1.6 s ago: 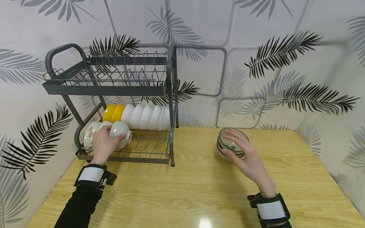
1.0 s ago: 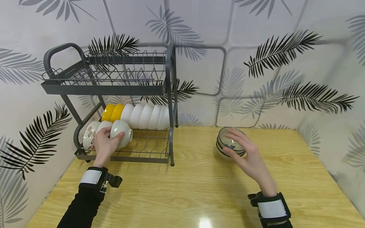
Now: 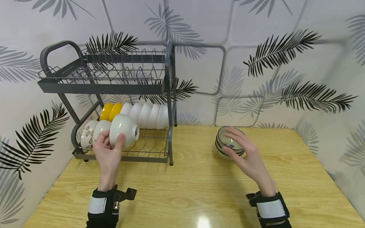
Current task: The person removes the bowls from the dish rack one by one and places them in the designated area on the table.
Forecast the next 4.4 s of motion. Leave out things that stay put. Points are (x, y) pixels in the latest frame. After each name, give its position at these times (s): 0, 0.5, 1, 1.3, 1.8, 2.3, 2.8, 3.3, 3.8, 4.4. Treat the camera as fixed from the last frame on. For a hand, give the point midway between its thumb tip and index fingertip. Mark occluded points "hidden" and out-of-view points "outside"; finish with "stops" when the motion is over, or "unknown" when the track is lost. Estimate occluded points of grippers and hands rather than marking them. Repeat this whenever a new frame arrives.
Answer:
pale gray-green bowl with dark rim: (124, 131) (132, 137) (163, 144) (181, 150) (192, 157) (197, 159) (206, 154) (248, 137) (271, 138) (268, 149)
left hand: (127, 131) (136, 137) (165, 146) (183, 154) (193, 165) (197, 169) (199, 163) (195, 156) stops
right hand: (222, 140) (220, 141) (214, 145) (209, 149) (198, 163) (196, 172) (205, 168) (239, 151) (258, 147) (257, 153)

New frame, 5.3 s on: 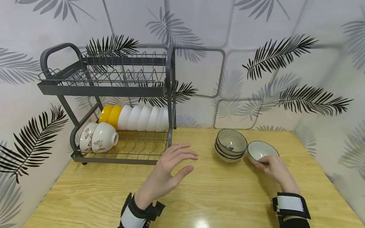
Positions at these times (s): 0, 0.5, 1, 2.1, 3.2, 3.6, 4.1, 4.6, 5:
white floral bowl: (104, 137) (104, 137) (104, 137) (105, 136) (106, 136) (106, 136) (110, 135) (117, 135) (124, 135)
left hand: (196, 160) (182, 150) (136, 137) (111, 133) (110, 131) (110, 131) (113, 130) (121, 134) (129, 137)
right hand: (251, 163) (251, 161) (251, 161) (252, 156) (252, 156) (251, 156) (252, 157) (248, 153) (244, 152)

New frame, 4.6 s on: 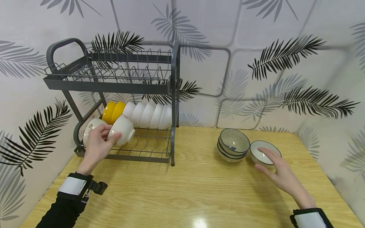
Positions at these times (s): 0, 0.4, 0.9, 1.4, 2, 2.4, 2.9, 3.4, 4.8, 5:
white floral bowl: (121, 131) (128, 132) (137, 134) (148, 139) (168, 153) (180, 163) (190, 175) (195, 181) (256, 161) (266, 156)
left hand: (125, 131) (132, 134) (140, 140) (152, 149) (168, 165) (176, 175) (182, 186) (185, 190) (171, 168) (170, 168)
right hand: (251, 154) (247, 152) (241, 153) (234, 155) (221, 159) (211, 164) (199, 183) (201, 195) (251, 176) (258, 170)

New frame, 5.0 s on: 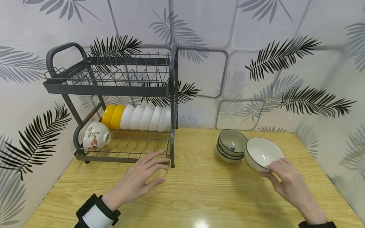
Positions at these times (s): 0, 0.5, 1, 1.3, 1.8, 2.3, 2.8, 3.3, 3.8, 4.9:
white floral bowl: (265, 155) (271, 147) (266, 151) stops
left hand: (170, 170) (168, 171) (168, 171) (168, 172) (162, 167) (147, 153) (132, 144) (118, 138) (106, 131) (102, 127)
right hand: (257, 170) (257, 156) (255, 157) (255, 157) (253, 153) (250, 155) (244, 157) (238, 160) stops

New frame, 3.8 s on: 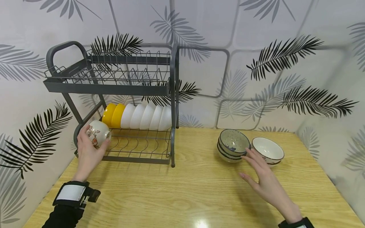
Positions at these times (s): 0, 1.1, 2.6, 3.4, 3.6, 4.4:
white floral bowl: (98, 134) (97, 134) (100, 132) (125, 134) (135, 137) (179, 159)
left hand: (106, 131) (103, 126) (104, 128) (129, 134) (137, 137) (177, 156)
right hand: (237, 161) (237, 162) (236, 160) (226, 153) (222, 151) (204, 148)

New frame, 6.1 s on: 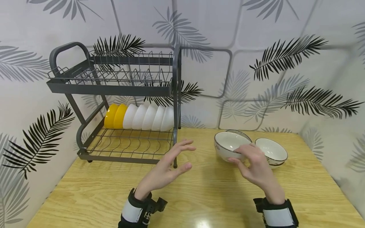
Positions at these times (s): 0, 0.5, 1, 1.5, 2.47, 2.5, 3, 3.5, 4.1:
white floral bowl: (233, 147) (268, 136) (278, 140) (272, 148) stops
right hand: (227, 155) (254, 142) (262, 143) (258, 148) (250, 138) (249, 138) (245, 136) unknown

